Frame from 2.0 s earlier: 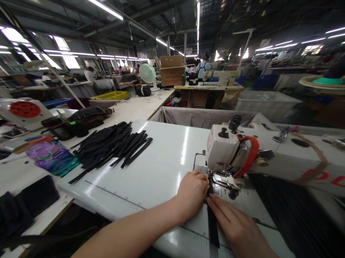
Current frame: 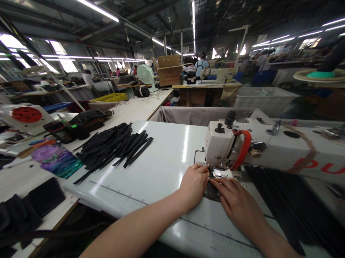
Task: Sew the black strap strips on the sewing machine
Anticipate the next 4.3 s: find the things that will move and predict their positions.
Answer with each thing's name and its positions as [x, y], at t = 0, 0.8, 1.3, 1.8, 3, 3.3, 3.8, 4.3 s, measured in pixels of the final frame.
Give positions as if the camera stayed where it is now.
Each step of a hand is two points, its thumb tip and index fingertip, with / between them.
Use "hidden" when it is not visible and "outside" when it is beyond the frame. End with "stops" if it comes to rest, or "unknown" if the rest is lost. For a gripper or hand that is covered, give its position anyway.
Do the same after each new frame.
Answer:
black strap strip: [209, 173] [198, 160] [206, 195] [211, 201] [212, 183] [212, 176] [211, 171] [212, 172]
left hand: [211, 176]/[211, 181] [199, 161]/[200, 162] [211, 186]/[206, 189] [213, 192]/[207, 194] [211, 179]/[211, 182] [211, 179]/[213, 182] [211, 179]/[212, 185] [212, 180]/[213, 180]
right hand: [223, 190]/[211, 181] [223, 192]/[212, 184] [220, 194]/[209, 187] [220, 197]/[212, 193] [224, 199]/[213, 198] [225, 192]/[212, 188] [224, 192]/[211, 182] [224, 192]/[211, 182]

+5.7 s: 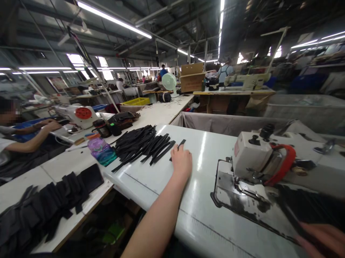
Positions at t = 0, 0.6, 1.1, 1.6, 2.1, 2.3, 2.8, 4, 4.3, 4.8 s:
black strap strip: hidden [250, 224] [236, 215] [238, 213] [239, 208] [239, 204] [238, 196] [237, 186] stops
left hand: [192, 154]/[191, 157] [231, 187]/[231, 179] [236, 188]/[236, 193] [235, 187]/[236, 192] [236, 188]/[240, 194] [236, 188]/[238, 193] [236, 188]/[239, 194] [236, 190]/[238, 194] stops

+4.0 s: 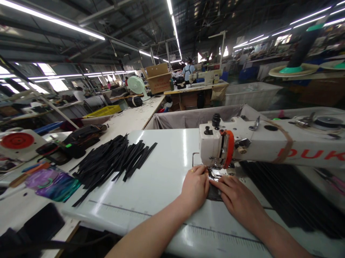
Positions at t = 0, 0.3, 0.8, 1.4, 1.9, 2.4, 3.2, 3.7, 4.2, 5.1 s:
black strap strip: [210, 173] [210, 174] [209, 173] [202, 164] [201, 203] [214, 209] [214, 205] [211, 186] [210, 176] [209, 173]
left hand: [209, 177]/[211, 180] [209, 177]/[211, 178] [209, 179]/[211, 178] [202, 168]/[207, 168] [206, 177]/[206, 182] [211, 186]/[210, 191] [210, 179]/[212, 182] [210, 182]/[211, 182] [210, 181]/[210, 186] [211, 179]/[210, 181]
right hand: [223, 189]/[211, 182] [223, 190]/[210, 182] [227, 185]/[220, 184] [226, 187]/[218, 190] [222, 190]/[211, 182] [218, 190]/[210, 184] [220, 190]/[210, 182] [223, 197]/[215, 202] [222, 189]/[211, 186] [223, 189]/[210, 181]

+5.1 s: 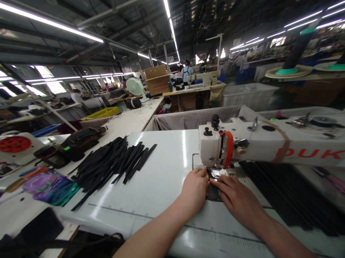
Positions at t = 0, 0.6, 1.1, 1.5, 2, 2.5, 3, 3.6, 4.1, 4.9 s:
black strap strip: [209, 173] [205, 170] [195, 161] [153, 164] stops
black strap strip: hidden hidden [253, 175] [227, 216] [215, 204] [215, 201] [214, 198] [214, 196] [213, 190] [211, 176]
left hand: [211, 180]/[211, 182] [220, 185]/[209, 169] [199, 173]/[198, 164] [209, 178]/[210, 179] [208, 180]/[208, 182] [207, 175]/[208, 179] [209, 179]/[210, 183] stops
right hand: [223, 190]/[210, 182] [240, 181]/[235, 176] [259, 186]/[253, 187] [223, 198]/[211, 196] [219, 197]/[207, 188] [223, 197]/[209, 188] [223, 196]/[208, 186] [222, 193]/[207, 185] [224, 194]/[212, 193] [223, 192]/[209, 184]

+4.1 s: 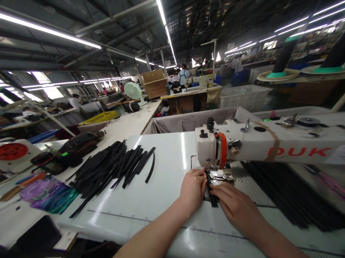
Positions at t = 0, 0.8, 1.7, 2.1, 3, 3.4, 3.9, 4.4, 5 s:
black strap strip: [211, 191] [209, 177] [209, 175] [209, 175] [205, 206] [210, 208] [212, 210] [212, 210] [214, 208]
left hand: [207, 180]/[210, 184] [208, 180]/[211, 186] [208, 180]/[209, 180] [204, 175]/[207, 177] [206, 185]/[210, 187] [208, 184]/[211, 187] [209, 183]/[213, 188] [210, 184]/[214, 191] [210, 183]/[214, 188]
right hand: [222, 195]/[210, 193] [221, 192]/[208, 185] [221, 192]/[209, 185] [221, 193]/[209, 185] [217, 191]/[208, 182] stops

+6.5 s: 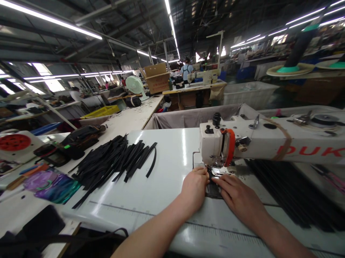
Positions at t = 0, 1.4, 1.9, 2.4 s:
black strap strip: [211, 178] [204, 167] [192, 168] [206, 218]
left hand: [210, 177]/[214, 184] [193, 159]/[190, 151] [194, 157]/[193, 153] [223, 210]/[224, 204]

